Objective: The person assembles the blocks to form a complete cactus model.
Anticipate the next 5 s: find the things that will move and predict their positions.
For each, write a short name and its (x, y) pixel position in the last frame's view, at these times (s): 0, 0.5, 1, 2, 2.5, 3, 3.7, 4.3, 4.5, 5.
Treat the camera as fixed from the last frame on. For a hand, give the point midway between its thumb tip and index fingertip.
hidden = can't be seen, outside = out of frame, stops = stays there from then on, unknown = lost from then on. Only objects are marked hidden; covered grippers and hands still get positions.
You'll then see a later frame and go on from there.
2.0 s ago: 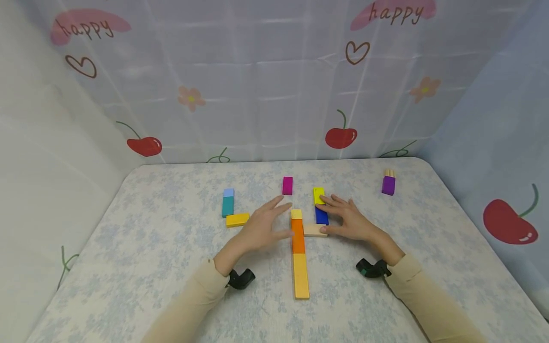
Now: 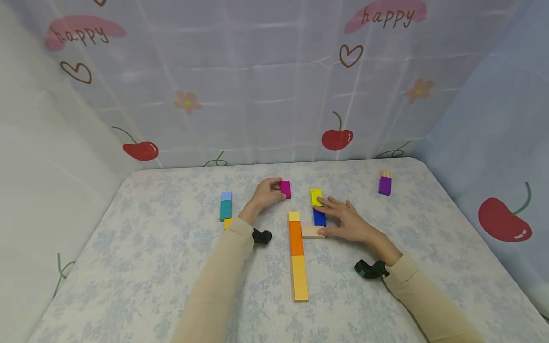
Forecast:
magenta block: (286, 189) (289, 193) (292, 199) stops
left hand: (286, 187) (290, 191) (294, 197) (296, 201) (296, 202) (296, 202) (294, 199) (293, 199) (292, 198) (269, 200)

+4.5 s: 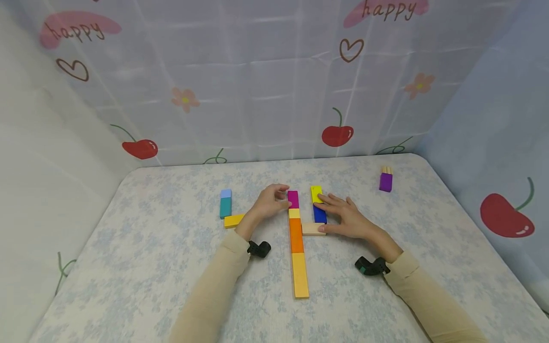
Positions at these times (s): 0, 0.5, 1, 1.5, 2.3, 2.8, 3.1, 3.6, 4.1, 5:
left hand: (292, 195) (269, 198) (239, 209) (266, 217) (301, 229) unknown

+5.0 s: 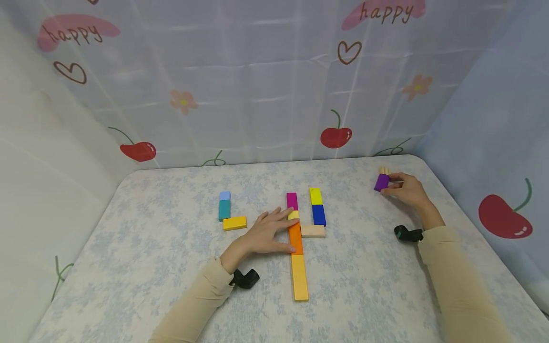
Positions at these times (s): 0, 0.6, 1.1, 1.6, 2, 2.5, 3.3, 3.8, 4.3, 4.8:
purple block: (382, 182) (380, 184) (378, 185) (360, 174) (341, 170) (317, 170) (292, 178) (291, 184) stops
right hand: (387, 183) (385, 184) (383, 184) (365, 174) (346, 170) (321, 170) (297, 177) (295, 183) stops

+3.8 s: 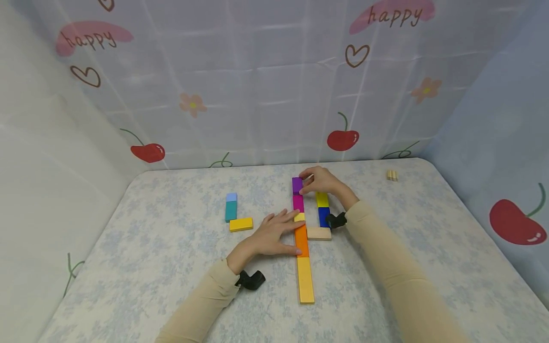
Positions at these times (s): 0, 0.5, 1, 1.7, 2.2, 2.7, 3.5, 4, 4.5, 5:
small ridged wooden block: (392, 174) (392, 174) (392, 174) (392, 174) (392, 174) (392, 174) (390, 175) (382, 174) (344, 165) (316, 163)
right hand: (301, 185) (301, 186) (302, 186) (320, 180) (362, 176) (397, 170) (398, 174) (388, 173) (351, 165) (322, 163)

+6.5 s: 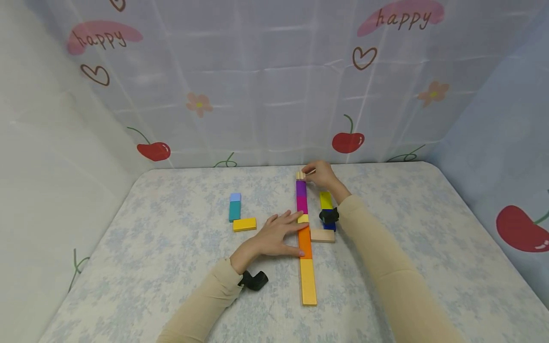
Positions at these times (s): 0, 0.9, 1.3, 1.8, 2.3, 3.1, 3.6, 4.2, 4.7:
right hand: (306, 175) (306, 175) (309, 171) (322, 189) (329, 211) (327, 222) unknown

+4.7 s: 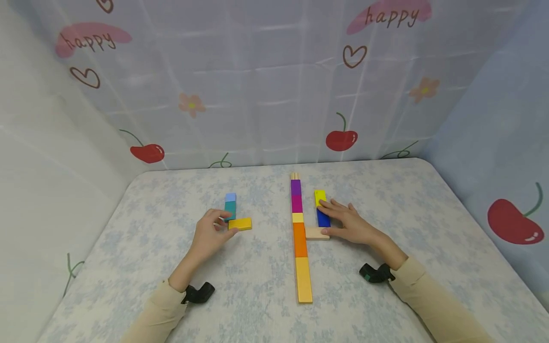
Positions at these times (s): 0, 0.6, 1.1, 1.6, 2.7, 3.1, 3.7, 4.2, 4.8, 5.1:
golden yellow rectangular block: (240, 224) (240, 224) (240, 224) (240, 223) (277, 207) (279, 211) stops
left hand: (238, 223) (235, 226) (236, 225) (236, 224) (271, 208) (275, 211) (276, 213) (277, 214) (276, 210) (258, 196)

